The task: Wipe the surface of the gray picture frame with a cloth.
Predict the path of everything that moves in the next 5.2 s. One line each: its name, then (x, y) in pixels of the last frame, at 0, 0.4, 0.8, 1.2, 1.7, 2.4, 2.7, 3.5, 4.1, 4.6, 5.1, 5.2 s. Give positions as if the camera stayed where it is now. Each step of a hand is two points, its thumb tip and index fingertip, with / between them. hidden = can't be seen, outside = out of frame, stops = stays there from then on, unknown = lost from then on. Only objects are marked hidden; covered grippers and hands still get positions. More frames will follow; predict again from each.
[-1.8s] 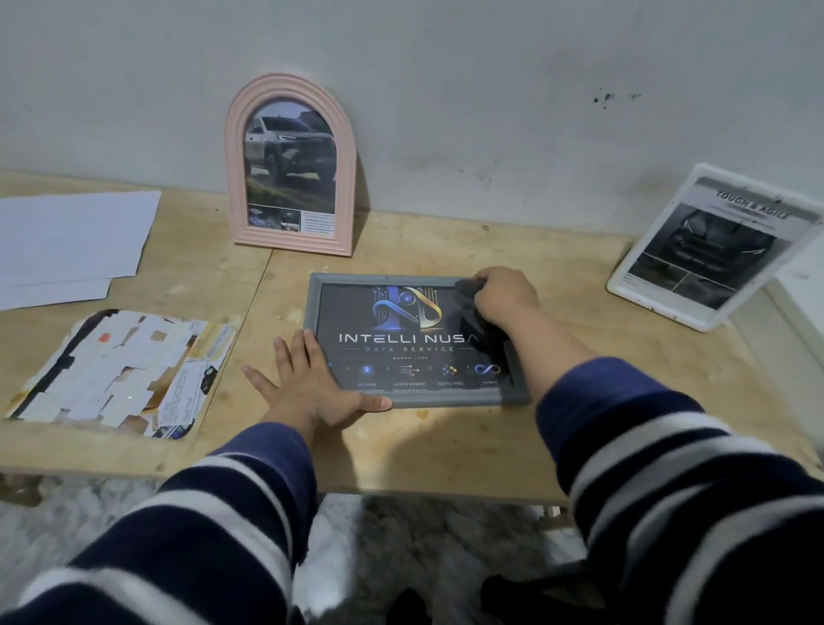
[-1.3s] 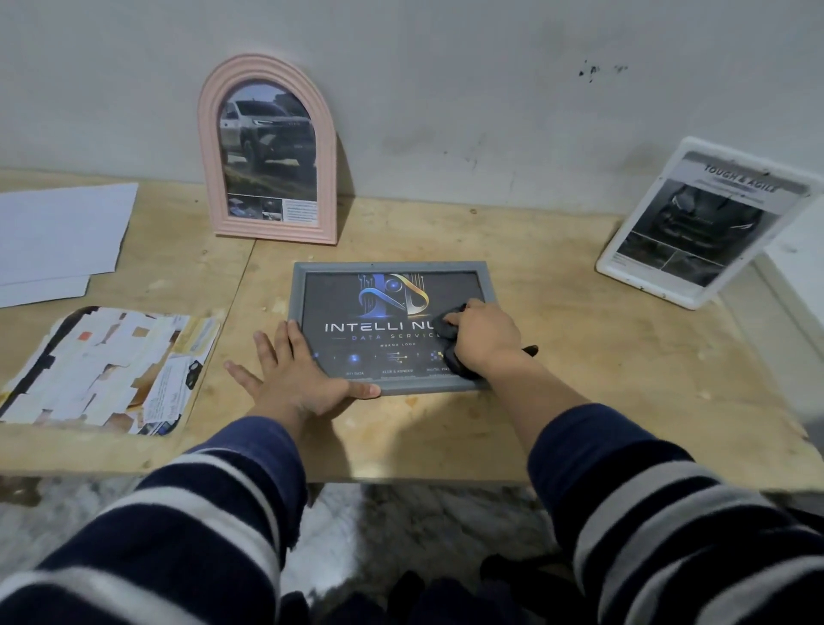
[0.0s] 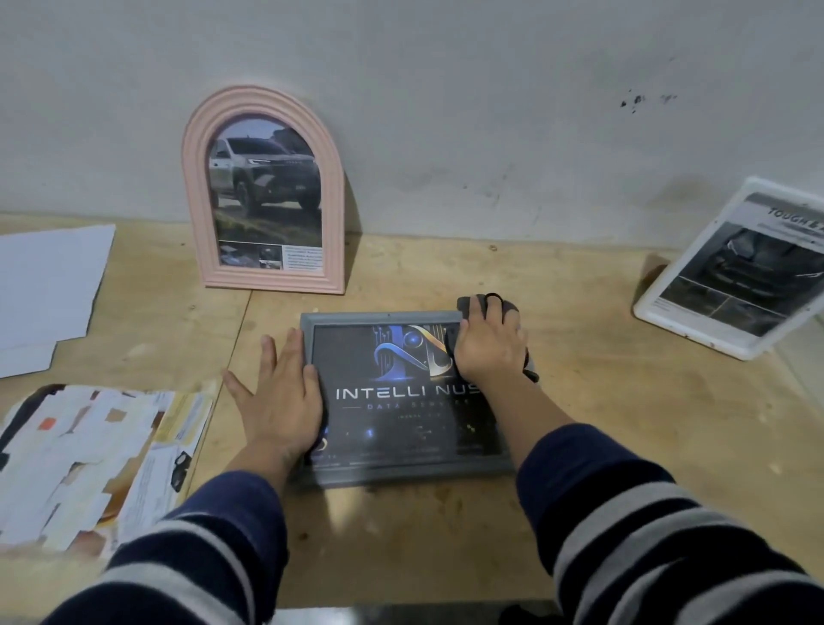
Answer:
gray picture frame: (402, 393) (402, 393) (402, 393) (402, 393) (402, 393) (402, 393) (402, 393) (420, 379) (496, 233) (496, 218) stops
dark gray cloth: (487, 322) (412, 324) (351, 339) (359, 339) (373, 326) (470, 326) (515, 355) (551, 409) (605, 293) (580, 277) (565, 312) (544, 328)
left hand: (304, 361)/(292, 323) (307, 362)/(291, 325) (307, 367)/(290, 326) (301, 364)/(284, 327) (295, 367)/(284, 329) (297, 369)/(287, 333) (294, 369)/(284, 335) (290, 331)/(295, 316) (375, 197)/(378, 173) (412, 187)/(383, 153) (427, 235)/(382, 200) (423, 257)/(386, 220)
right hand: (467, 317)/(480, 292) (393, 338)/(402, 298) (362, 323)/(350, 289) (339, 291)/(330, 298) (331, 308)/(329, 299) (456, 308)/(448, 307) (539, 331)/(539, 317) (560, 365)/(559, 367) (625, 222)/(620, 224) (625, 211)/(621, 207) (608, 264)/(614, 243) (576, 279)/(575, 263)

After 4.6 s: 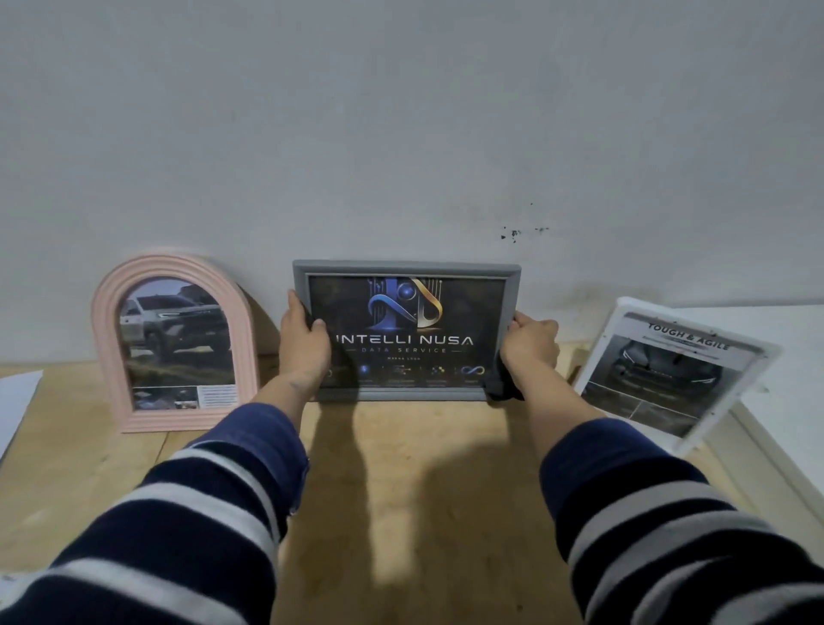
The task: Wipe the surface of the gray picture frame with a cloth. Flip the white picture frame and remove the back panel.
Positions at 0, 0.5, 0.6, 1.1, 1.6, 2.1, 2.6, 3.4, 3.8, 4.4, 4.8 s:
dark gray cloth: (500, 380) (485, 420) (465, 441) (208, 523) (45, 510) (67, 491) stops
white picture frame: (666, 376) (666, 376) (666, 376) (666, 376) (666, 376) (666, 376) (666, 376) (626, 370) (611, 363) (485, 372) (390, 436)
dark car brochure print: (666, 375) (666, 375) (666, 375) (666, 375) (666, 375) (666, 375) (666, 375) (638, 370) (619, 362) (487, 374) (390, 440)
left hand: (316, 318)/(289, 287) (335, 360)/(291, 329) (330, 384)/(295, 348) (65, 561)/(59, 541) outside (3, 619)/outside (331, 502)/(336, 484) (595, 379)/(565, 358) (593, 372)/(604, 366) (380, 383)/(422, 392) (265, 437)/(304, 454)
right hand: (523, 322)/(523, 314) (510, 377)/(517, 353) (481, 395)/(481, 376) (205, 479)/(177, 470) (4, 495)/outside (114, 512)/(112, 474) (417, 496)/(418, 469) (717, 465)/(716, 424) (712, 420)/(686, 399) (590, 372)/(567, 361) (466, 434)/(447, 417)

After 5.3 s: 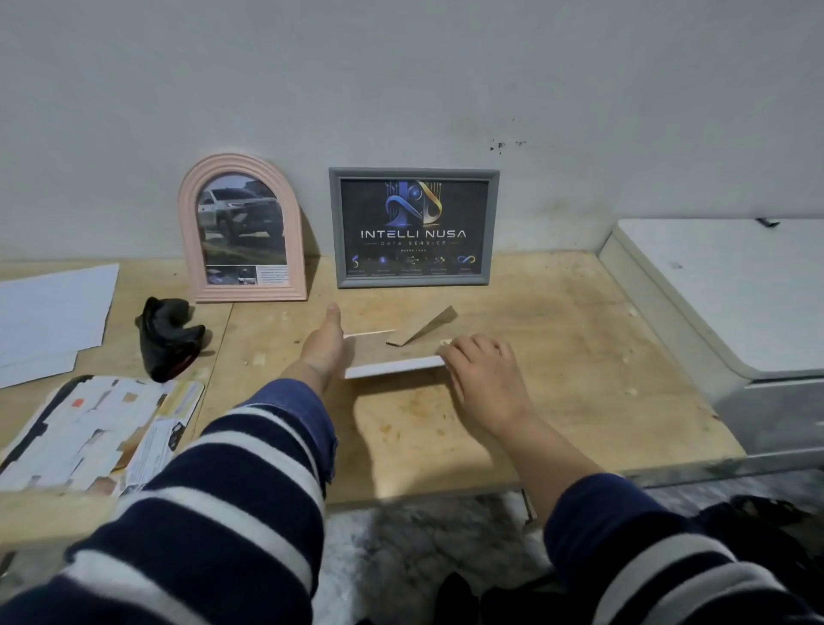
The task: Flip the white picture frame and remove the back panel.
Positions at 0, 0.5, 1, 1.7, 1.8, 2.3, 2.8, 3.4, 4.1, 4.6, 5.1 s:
white picture frame: (399, 356) (406, 383) (404, 381) (397, 386) (398, 385) (396, 385) (400, 382) (411, 385) stops
brown cardboard back panel: (399, 345) (406, 382) (394, 380) (394, 380) (394, 380) (389, 379) (397, 377) (408, 379) (408, 377) (403, 374) (408, 346)
left hand: (334, 299)/(342, 335) (341, 364)/(349, 362) (331, 366)/(340, 365) (330, 355)/(340, 363) (330, 359)/(340, 364) (333, 359)/(339, 357) (333, 361)/(343, 353) (337, 347)/(344, 352) (348, 343)/(342, 345) (369, 358)/(366, 346) (342, 319)/(339, 322)
right hand: (456, 381)/(441, 357) (457, 453)/(442, 439) (386, 368)/(363, 358) (368, 340)/(342, 343) (360, 336)/(343, 343) (353, 335)/(340, 342) (373, 320)/(370, 325) (467, 368)/(476, 351) (469, 365)/(472, 348) (442, 340)/(441, 337) (454, 322)/(484, 313)

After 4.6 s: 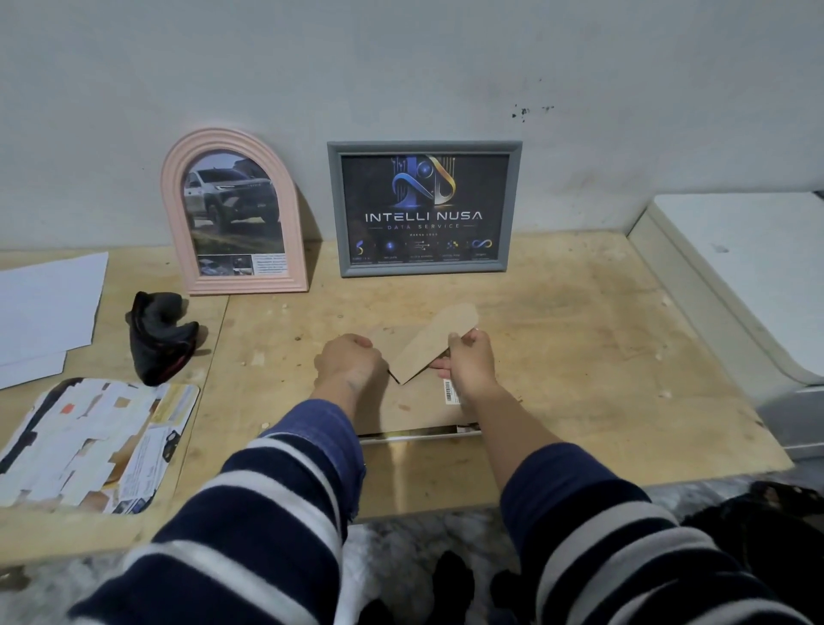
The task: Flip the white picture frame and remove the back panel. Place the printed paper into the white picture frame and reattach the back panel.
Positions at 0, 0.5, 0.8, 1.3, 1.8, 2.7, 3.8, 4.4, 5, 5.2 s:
brown cardboard back panel: (412, 378) (416, 347) (476, 331) (563, 353) (574, 342) stops
dark car brochure print: hidden (422, 387) (422, 387) (422, 387) (422, 387) (422, 387) (423, 381) (424, 346) (201, 344) (103, 350)
left hand: (375, 359)/(371, 345) (344, 318)/(341, 319) (418, 298)/(415, 302) (538, 317)/(511, 317) (491, 322)/(475, 307) (391, 386)/(367, 357) (387, 383)/(361, 346) (367, 334)/(355, 340) (99, 368)/(105, 369) outside
right hand: (455, 338)/(453, 336) (468, 320)/(502, 308) (559, 336)/(563, 331) (640, 369)/(642, 352) (582, 362)/(593, 333) (442, 383)/(473, 343) (461, 350)/(467, 346) (478, 306)/(473, 301) (268, 318)/(263, 327) (176, 325)/(165, 334)

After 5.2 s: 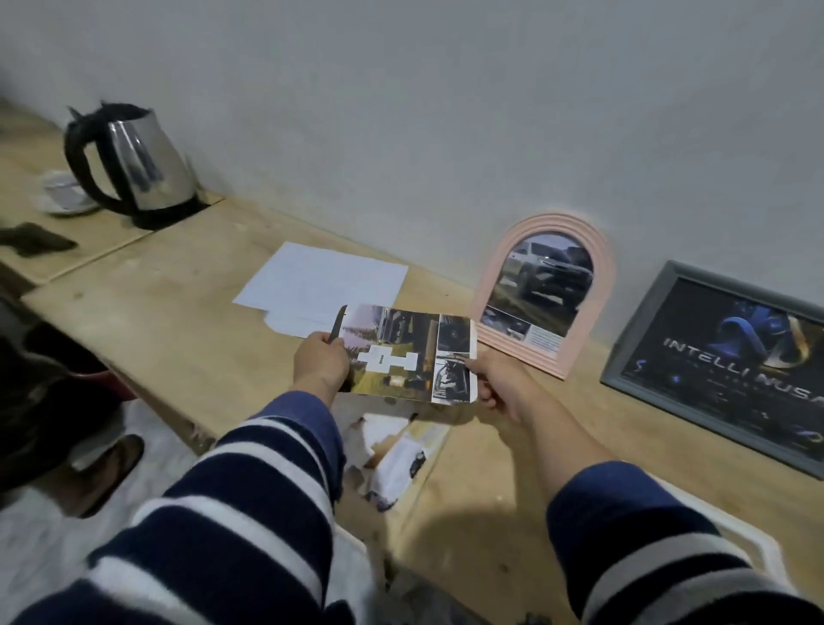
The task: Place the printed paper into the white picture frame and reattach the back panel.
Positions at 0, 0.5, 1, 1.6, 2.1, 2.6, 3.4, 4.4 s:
dark car brochure print: (404, 354) (333, 323) (313, 299) stops
printed paper with white tape patches: (386, 445) (386, 445) (386, 445) (364, 429) (363, 421) (444, 426) (741, 583) (741, 606)
left hand: (335, 339)/(337, 343) (297, 323)/(305, 320) (324, 337)/(318, 317) (352, 368)/(354, 360) (337, 366)/(361, 358) (395, 358)/(425, 340) (632, 480)/(602, 429) (634, 568)/(604, 504)
right hand: (470, 365)/(459, 368) (376, 330)/(380, 325) (362, 329)/(371, 309) (395, 426)/(396, 405) (413, 417)/(415, 394) (488, 439)/(463, 447) (795, 599)/(779, 581) (745, 612)/(786, 573)

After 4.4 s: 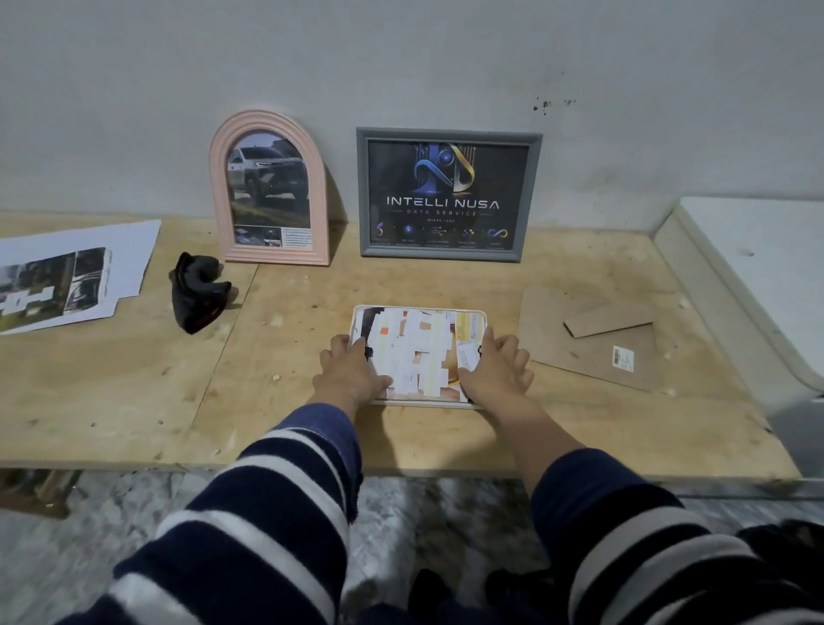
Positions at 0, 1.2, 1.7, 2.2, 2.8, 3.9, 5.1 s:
brown cardboard back panel: (587, 336) (569, 340) (570, 315) (469, 314) (426, 351) (419, 353) (418, 354)
printed paper with white tape patches: (418, 354) (448, 335) (448, 335) (448, 335) (448, 335) hidden hidden
left hand: (387, 375)/(364, 343) (551, 349)/(538, 334) (527, 294)/(516, 283) (413, 307)/(402, 295) (366, 361)/(352, 354) (394, 382)/(345, 349) (412, 390)/(349, 348)
right hand: (462, 366)/(486, 329) (661, 367)/(664, 367) (660, 334)/(660, 324) (545, 328)/(543, 315) (499, 358)/(496, 338) (470, 379)/(470, 355) (473, 386)/(484, 345)

